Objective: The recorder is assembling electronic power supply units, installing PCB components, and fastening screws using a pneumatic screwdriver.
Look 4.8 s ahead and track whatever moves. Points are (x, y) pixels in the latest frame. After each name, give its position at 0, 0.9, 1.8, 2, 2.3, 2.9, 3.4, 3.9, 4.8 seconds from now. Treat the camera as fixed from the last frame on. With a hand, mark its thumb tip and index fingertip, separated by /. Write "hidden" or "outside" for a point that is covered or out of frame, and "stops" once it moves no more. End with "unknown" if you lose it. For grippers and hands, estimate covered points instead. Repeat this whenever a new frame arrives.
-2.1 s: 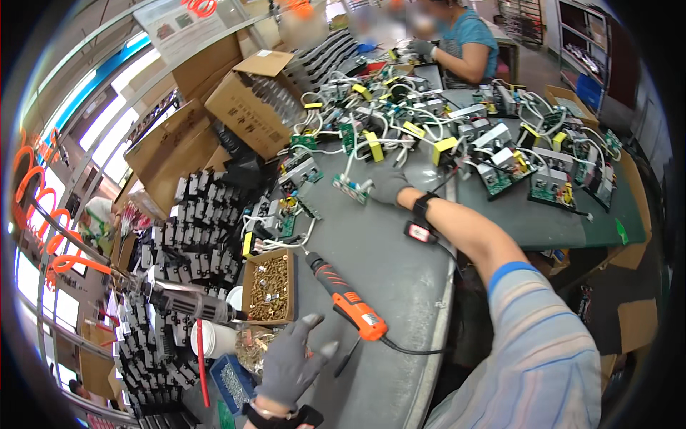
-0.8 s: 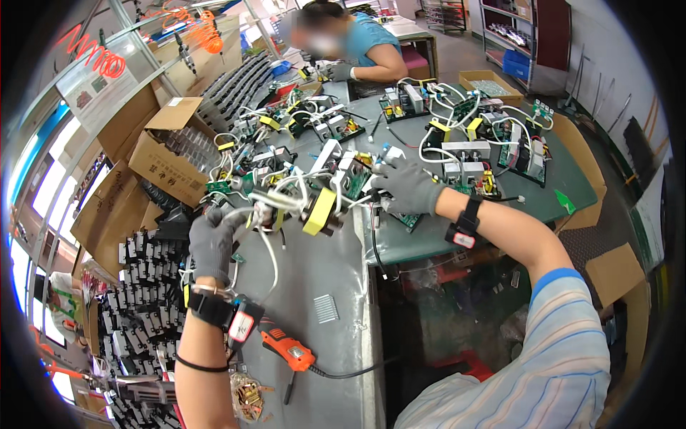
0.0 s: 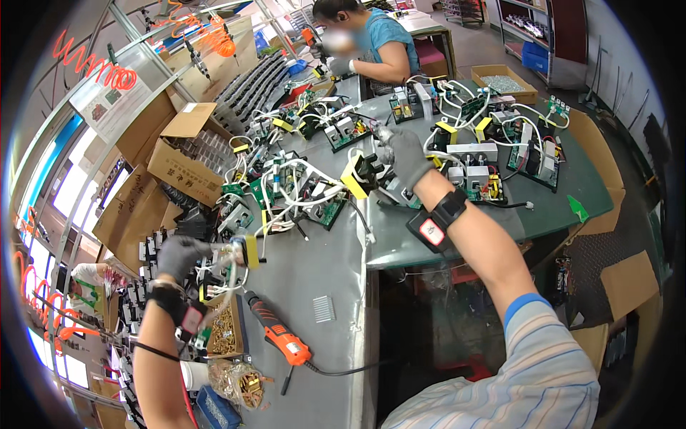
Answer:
power supply circuit board with wired yellow transformer: (394, 180) outside outside outside outside outside outside outside outside
left hand: (213, 246)/(209, 251) (213, 428)/(203, 413) outside outside outside/(241, 425) outside outside outside outside
right hand: (379, 131)/(375, 136) outside (263, 424)/(258, 417) outside/(284, 419) outside outside outside outside outside

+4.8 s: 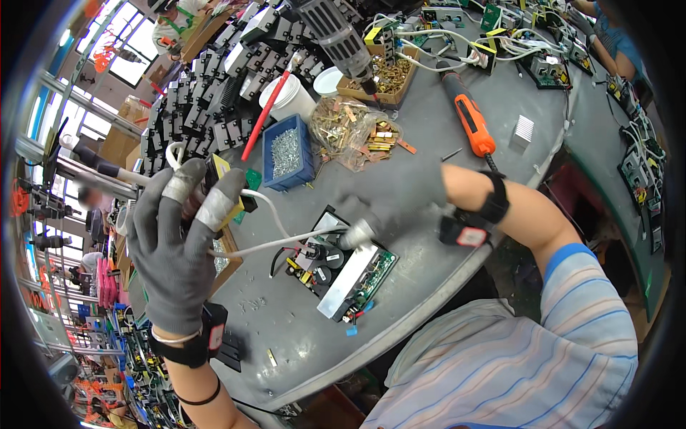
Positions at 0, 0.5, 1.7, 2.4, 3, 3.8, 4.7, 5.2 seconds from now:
power supply circuit board with wired yellow transformer: (341, 268) (347, 275) (349, 268) (345, 283) (346, 278) (326, 240) (322, 223) (322, 223)
orange and black power screwdriver: (469, 118) (469, 118) (469, 118) (469, 118) (469, 118) (469, 118) (507, 181) (520, 220)
left hand: (204, 215)/(232, 175) (241, 278)/(293, 259) (242, 274)/(302, 250) (229, 317)/(243, 283) (305, 275)/(300, 255) (334, 271)/(298, 236) (267, 352)/(258, 345) (248, 333)/(245, 330)
right hand: (349, 242)/(334, 205) (318, 232)/(303, 234) (304, 207)/(299, 198) (352, 267)/(316, 239) (359, 287)/(316, 230) (351, 238)/(324, 198) (538, 198)/(499, 195) (554, 252)/(525, 234)

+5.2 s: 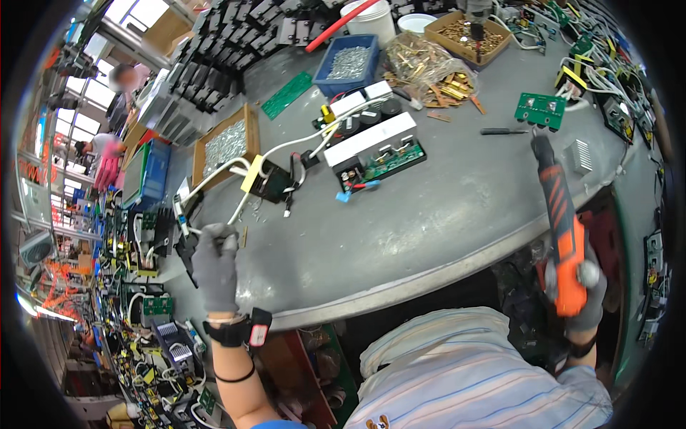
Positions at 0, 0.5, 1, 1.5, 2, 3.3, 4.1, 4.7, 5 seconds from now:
orange and black power screwdriver: (562, 225) (457, 317) (475, 295) (451, 237) (472, 227) (512, 252) (514, 261) (487, 301) (483, 298)
finned aluminium heat sink with black end plate: hidden hidden hidden hidden hidden (349, 158) (349, 158) (350, 145) (352, 146)
left hand: (236, 237)/(233, 233) (319, 211)/(339, 212) (324, 212)/(332, 206) (313, 146)/(324, 152) (298, 41)/(281, 23) (397, 90)/(372, 65) (285, 140)/(266, 110) (400, 196)/(369, 109) (397, 195)/(366, 106)
right hand: (586, 268)/(562, 241) (488, 365)/(457, 289) (511, 338)/(448, 283) (488, 296)/(440, 222) (491, 276)/(464, 221) (520, 315)/(497, 233) (533, 318)/(498, 245) (493, 356)/(458, 288) (488, 352)/(455, 280)

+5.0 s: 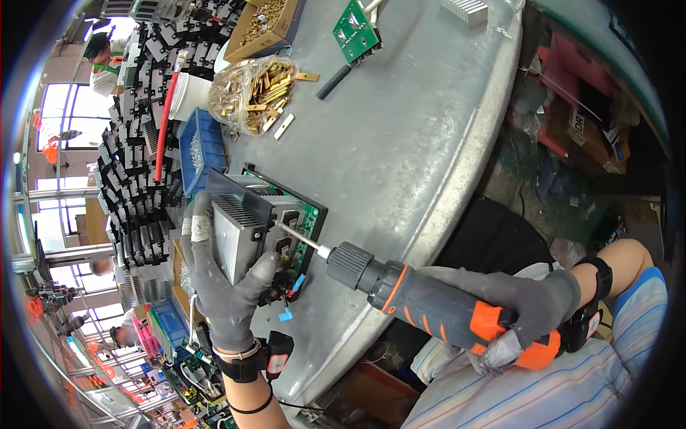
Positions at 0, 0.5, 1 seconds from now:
orange and black power screwdriver: (439, 308) (438, 309) (427, 324)
right hand: (491, 359)/(413, 286) (489, 367)/(413, 286) (478, 379)/(416, 329)

